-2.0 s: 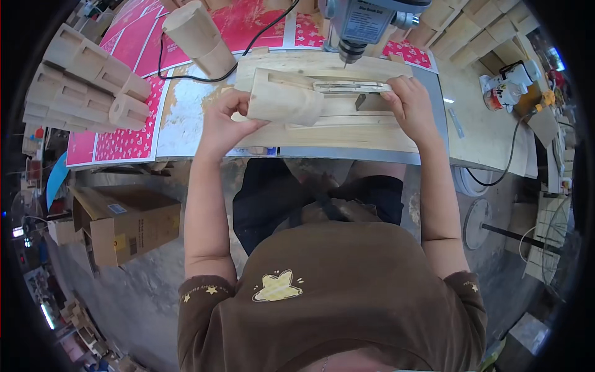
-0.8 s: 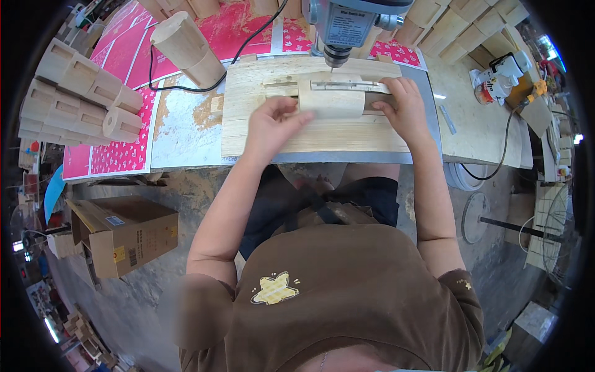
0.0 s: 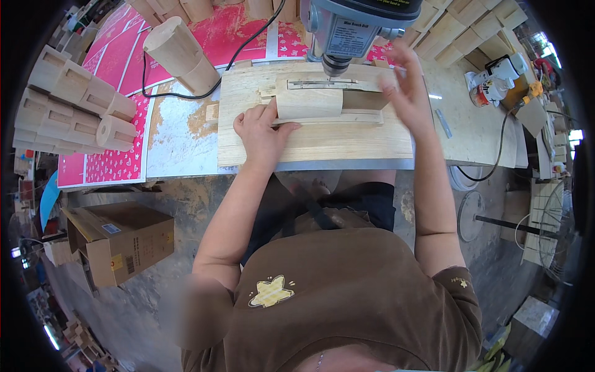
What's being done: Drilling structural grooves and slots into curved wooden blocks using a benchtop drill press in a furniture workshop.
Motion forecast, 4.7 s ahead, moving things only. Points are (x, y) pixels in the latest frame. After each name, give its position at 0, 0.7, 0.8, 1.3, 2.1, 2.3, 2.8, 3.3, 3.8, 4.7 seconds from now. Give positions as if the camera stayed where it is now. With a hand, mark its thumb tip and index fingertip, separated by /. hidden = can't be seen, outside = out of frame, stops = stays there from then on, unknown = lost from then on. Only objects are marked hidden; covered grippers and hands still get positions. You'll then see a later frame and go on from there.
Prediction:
slotted cylindrical wooden block: (310, 96) (307, 97) (310, 96) (316, 97) (334, 96) (331, 97) (333, 96) (287, 114) (172, 158) (89, 127)
wooden drilling jig with metal bracket: (351, 100) (350, 100) (351, 100) (357, 100) (372, 101) (369, 100) (373, 100) (348, 116) (371, 128) (366, 132)
drill press metal feed lever: hidden (409, 46) (405, 60) (424, 8) (396, 58) (415, 39) hidden hidden hidden hidden
left hand: (296, 128)/(278, 100) (295, 127)/(277, 102) (296, 127)/(278, 101) (303, 126)/(288, 99) (316, 124)/(302, 97) (312, 125)/(298, 100) (315, 121)/(307, 104) (269, 141)/(256, 127) (163, 143)/(167, 138) (93, 108)/(76, 108)
right hand: (384, 73)/(402, 41) (429, 69)/(418, 63) (397, 92)/(395, 84) outside (388, 86)/(383, 81) (433, 35)/(426, 31) (388, 68)/(388, 57) (370, 106)/(369, 91) (394, 125)/(393, 112) (389, 134)/(387, 115)

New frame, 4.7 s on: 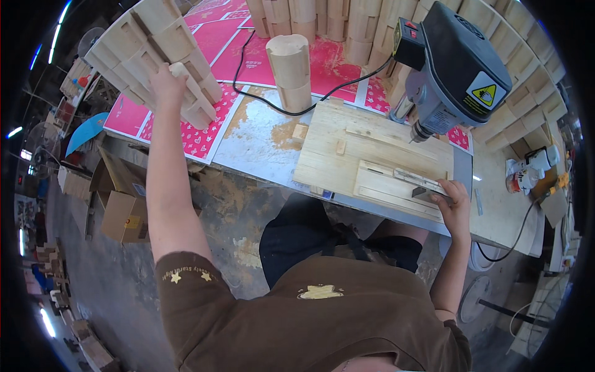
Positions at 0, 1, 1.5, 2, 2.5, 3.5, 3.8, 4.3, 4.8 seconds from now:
slotted cylindrical wooden block: (289, 61) (342, 145) (350, 179) (377, 173) (398, 177) (387, 150) (388, 150) (386, 150) (401, 159)
wooden drilling jig with metal bracket: (418, 192) (416, 189) (413, 190) (415, 185) (422, 189) (416, 163) (418, 164) (416, 164) (429, 172)
drill press metal feed lever: hidden hidden hidden hidden hidden hidden (495, 114) (460, 142) (464, 140)
left hand: (185, 75)/(168, 65) (333, 149)/(325, 122) (351, 163)/(345, 160) (366, 134)/(356, 130) (375, 184)/(363, 157) (368, 170)/(362, 140) (368, 171)/(362, 141) (365, 171)/(361, 141) (378, 176)/(375, 147)
right hand: (435, 198)/(439, 182) (431, 193)/(436, 177) (429, 190)/(432, 173) (427, 187)/(430, 170) (437, 197)/(449, 184) (509, 99)/(505, 92) (511, 95)/(504, 97) (444, 164)/(446, 159) (498, 73)/(494, 86)

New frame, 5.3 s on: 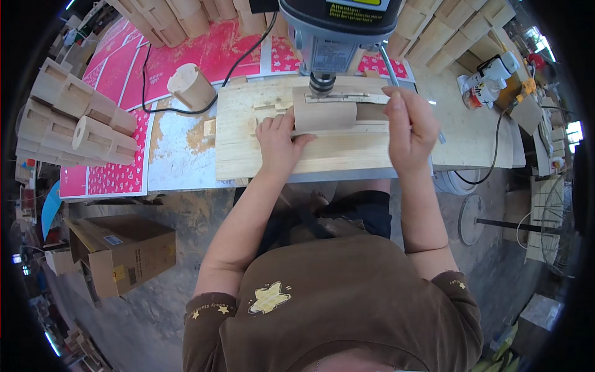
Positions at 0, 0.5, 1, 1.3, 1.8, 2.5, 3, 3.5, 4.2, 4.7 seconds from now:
slotted cylindrical wooden block: (324, 109) (322, 111) (325, 111) (279, 123) (246, 135) (311, 128) (314, 110) (305, 111) (302, 111) (322, 109)
wooden drilling jig with metal bracket: (363, 112) (361, 113) (365, 113) (353, 119) (350, 130) (352, 128) (352, 113) (345, 114) (343, 113) (362, 112)
drill press metal feed lever: (389, 67) (397, 53) hidden hidden hidden hidden hidden hidden (384, 70) (385, 70)
left hand: (312, 138)/(295, 108) (310, 140)/(294, 112) (310, 138)/(299, 118) (266, 145)/(255, 133) (223, 127)/(226, 135) (278, 107)/(285, 126) (306, 151)/(284, 118) (288, 143)/(275, 115) (288, 143)/(278, 115) (304, 140)/(293, 111)
right hand: (389, 94)/(386, 95) (420, 50)/(413, 46) (380, 72)/(380, 63) (369, 115)/(374, 100) (364, 128)/(371, 110) (359, 127)/(361, 109) (361, 114)/(362, 93) outside (374, 101)/(372, 94) outside

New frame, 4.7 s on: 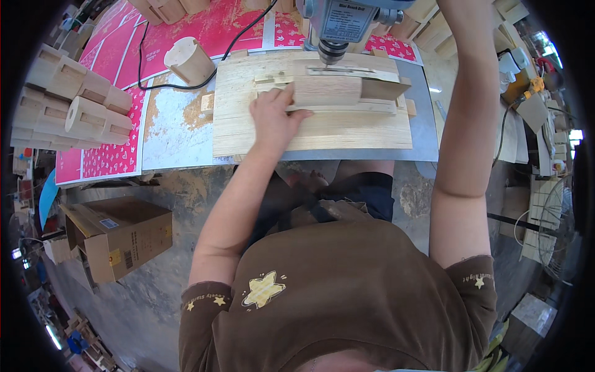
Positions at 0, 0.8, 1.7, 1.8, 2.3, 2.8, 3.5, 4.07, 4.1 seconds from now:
slotted cylindrical wooden block: (327, 84) (333, 85) (313, 86) (279, 91) (269, 113) (327, 95) (304, 85) stops
wooden drilling jig with metal bracket: (369, 89) (373, 90) (358, 90) (358, 92) (349, 109) (367, 100) (347, 89) stops
left hand: (307, 115)/(296, 85) (315, 115)/(303, 86) (295, 110)/(286, 95) (265, 113)/(256, 102) (250, 94)/(251, 110) (312, 132)/(291, 99) (291, 117)/(276, 89) stops
right hand: outside (382, 77)/(382, 74) (375, 87)/(379, 74) (375, 88)/(378, 74) (363, 106)/(368, 89) (370, 102)/(370, 76) unknown

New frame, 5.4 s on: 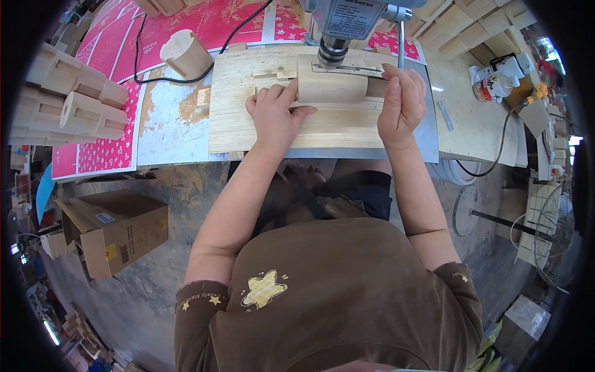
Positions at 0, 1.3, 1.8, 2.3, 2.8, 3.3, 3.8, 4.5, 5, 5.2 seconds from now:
slotted cylindrical wooden block: (332, 81) (206, 111) (54, 129) (58, 107) (52, 111) stops
slotted cylindrical wooden block: (186, 55) (186, 55) (186, 55) (186, 55) (178, 59) (201, 77) (268, 132) (311, 118) (303, 81) (302, 81)
wooden drilling jig with metal bracket: (374, 87) (355, 110) (354, 119) (354, 120) (350, 121) (349, 121) (349, 121) (355, 119) (347, 85) (348, 87)
left hand: (311, 110)/(297, 81) (201, 109)/(191, 99) (67, 117)/(55, 115) (59, 90)/(50, 100) (203, 63)/(169, 57) (213, 108)/(190, 58) (256, 153)/(258, 102) (302, 140)/(287, 84) (296, 117)/(276, 85) (287, 114)/(274, 84)
right hand: (388, 78)/(384, 69) (377, 107)/(378, 93) (375, 117)/(377, 99) (375, 121)/(377, 103) (372, 120)/(375, 102) (369, 121)/(374, 103) (367, 119)/(371, 100) (366, 119)/(369, 101) (352, 82)/(354, 62) (359, 79)/(363, 55)

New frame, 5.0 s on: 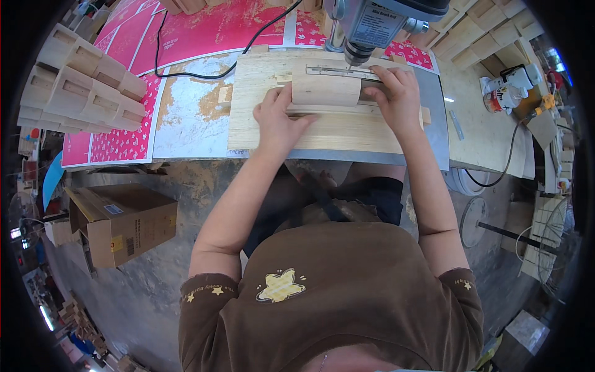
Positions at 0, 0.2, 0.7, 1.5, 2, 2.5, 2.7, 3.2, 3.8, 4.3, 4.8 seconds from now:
slotted cylindrical wooden block: (326, 84) (326, 84) (327, 85) (335, 85) (351, 87) (348, 87) (355, 86) (332, 95) (276, 130) (282, 124) (337, 101)
wooden drilling jig with metal bracket: (367, 91) (368, 92) (369, 93) (378, 94) (391, 96) (387, 95) (396, 97) (374, 101) (356, 122) (365, 121) (377, 109)
drill press metal feed lever: hidden hidden (456, 9) (452, 20) (431, 47) (441, 33) hidden hidden hidden hidden hidden
left hand: (316, 119)/(298, 87) (308, 115)/(297, 86) (308, 116)/(297, 85) (317, 116)/(306, 84) (329, 116)/(320, 84) (330, 116)/(319, 86) (337, 112)/(327, 86) (311, 117)/(303, 98) (252, 155)/(241, 140) (259, 105)/(254, 124) (312, 104)/(304, 105)
right hand: (372, 89)/(375, 69) (379, 86)/(384, 62) outside outside/(465, 7) (440, 74)/(434, 69) (469, 27)/(462, 27) outside (381, 94)/(386, 82) (389, 115)/(392, 100) (392, 118)/(397, 104) (390, 109)/(395, 94)

